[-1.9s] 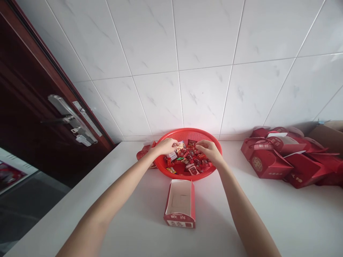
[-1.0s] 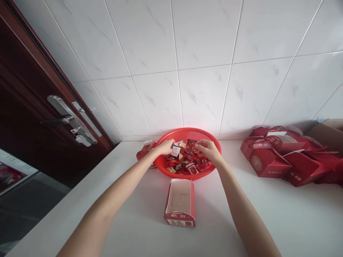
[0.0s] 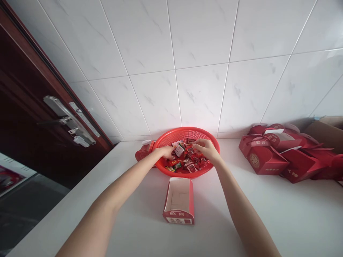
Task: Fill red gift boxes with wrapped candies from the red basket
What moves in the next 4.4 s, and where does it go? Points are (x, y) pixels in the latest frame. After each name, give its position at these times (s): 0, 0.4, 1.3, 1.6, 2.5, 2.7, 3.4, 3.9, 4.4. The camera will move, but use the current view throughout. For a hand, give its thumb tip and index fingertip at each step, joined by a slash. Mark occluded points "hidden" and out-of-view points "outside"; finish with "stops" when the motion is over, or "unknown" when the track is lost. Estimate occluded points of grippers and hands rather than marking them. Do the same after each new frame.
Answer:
handful of red wrapped candies: hidden hidden (205, 141) (206, 141) (206, 139) (202, 141) (213, 133) (215, 133) (216, 134)
left hand: (172, 162)/(174, 156) (181, 147)/(179, 152) (185, 168)/(192, 167) (173, 155)/(178, 155) (187, 159)/(187, 157) (191, 147)/(194, 139) unknown
right hand: (192, 145)/(193, 146) (191, 144)/(192, 146) (201, 140)/(202, 138) (202, 139)/(205, 139) (202, 134)/(202, 138) (197, 136)/(197, 138) (208, 132)/(208, 130) (210, 131)/(209, 132) (210, 131)/(210, 133)

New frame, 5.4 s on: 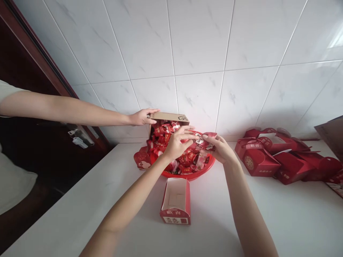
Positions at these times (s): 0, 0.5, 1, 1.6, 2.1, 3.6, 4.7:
handful of red wrapped candies: (208, 141) (213, 137) (212, 137) (210, 137) (209, 138) (212, 138) (189, 151)
left hand: (194, 140)/(200, 140) (183, 156)/(188, 155) (179, 163)/(185, 152) (183, 165)/(184, 152) (190, 163)/(196, 153) (174, 160)/(178, 157) (170, 156)/(174, 157)
right hand: (201, 137)/(201, 137) (207, 136)/(211, 136) (207, 138)/(213, 137) (203, 138)/(206, 133) (202, 140)/(206, 135) (206, 138)/(210, 134) (184, 154)/(181, 149)

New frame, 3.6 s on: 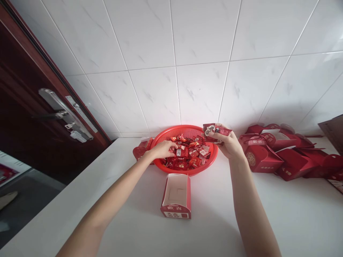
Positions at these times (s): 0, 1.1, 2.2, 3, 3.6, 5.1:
small red gift box with white interior: (176, 196) (176, 196) (177, 207) (177, 205) (178, 204) (180, 205)
handful of red wrapped candies: (215, 133) (190, 146) (175, 186) (181, 189) (182, 177) (177, 198)
left hand: (174, 155)/(178, 152) (170, 151)/(175, 152) (169, 227)/(178, 181) (171, 229)/(173, 174) (171, 229)/(173, 174) (176, 229)/(176, 176)
right hand: (208, 133)/(213, 129) (185, 149)/(182, 144) (174, 195)/(170, 189) (179, 198)/(173, 196) (174, 189)/(171, 182) (172, 186)/(175, 183)

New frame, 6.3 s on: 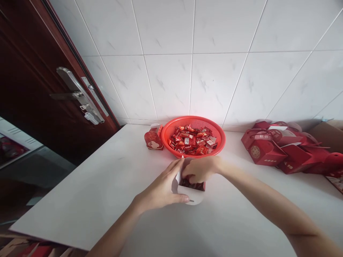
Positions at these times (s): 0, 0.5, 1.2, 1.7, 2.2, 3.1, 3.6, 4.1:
small red gift box with white interior: (190, 186) (192, 186) (193, 187) (193, 186) (195, 186) (196, 180) stops
handful of red wrapped candies: (191, 183) (191, 183) (190, 183) (190, 183) (193, 183) (196, 178) hidden hidden
left hand: (189, 199)/(185, 157) (192, 199)/(186, 156) (193, 199)/(186, 157) (193, 199)/(187, 157) (194, 200)/(188, 157) (199, 198)/(190, 158) (197, 194)/(197, 170) (189, 172)/(189, 157)

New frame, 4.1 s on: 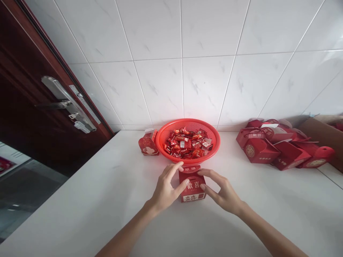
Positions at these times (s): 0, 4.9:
left hand: (185, 178)/(184, 162) (94, 173)/(97, 168)
right hand: (202, 184)/(197, 175) (229, 184)/(225, 179)

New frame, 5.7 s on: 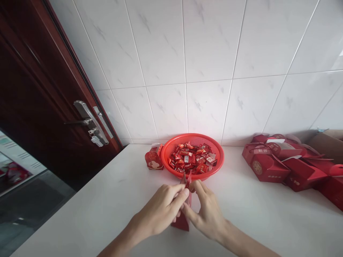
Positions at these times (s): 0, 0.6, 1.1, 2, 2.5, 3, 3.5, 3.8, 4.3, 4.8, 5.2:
red floral gift box with large Chinese characters: (183, 207) (192, 202) (190, 206) stops
red and white wrapped candy with black lettering: hidden hidden hidden hidden (196, 145) (197, 149) (195, 151) (196, 150) (198, 149) (201, 146) (206, 143)
left hand: (191, 187)/(182, 207) (176, 180)/(176, 190) (183, 169)/(188, 161) (183, 148)/(179, 153) (198, 148)/(196, 149) (196, 151)/(196, 148) (195, 149)/(196, 150) (193, 147)/(194, 148) (196, 152)/(194, 158) (187, 139)/(186, 144) (181, 155)/(184, 148)
right hand: (181, 203)/(187, 197) (198, 180)/(194, 185) (205, 168)/(203, 171) (196, 147)/(197, 149) (195, 146)/(198, 151) (200, 144)/(202, 149) (199, 146)/(201, 150) (201, 145)/(204, 150) (202, 143)/(205, 149) (198, 149)/(199, 148) (202, 144)/(205, 145)

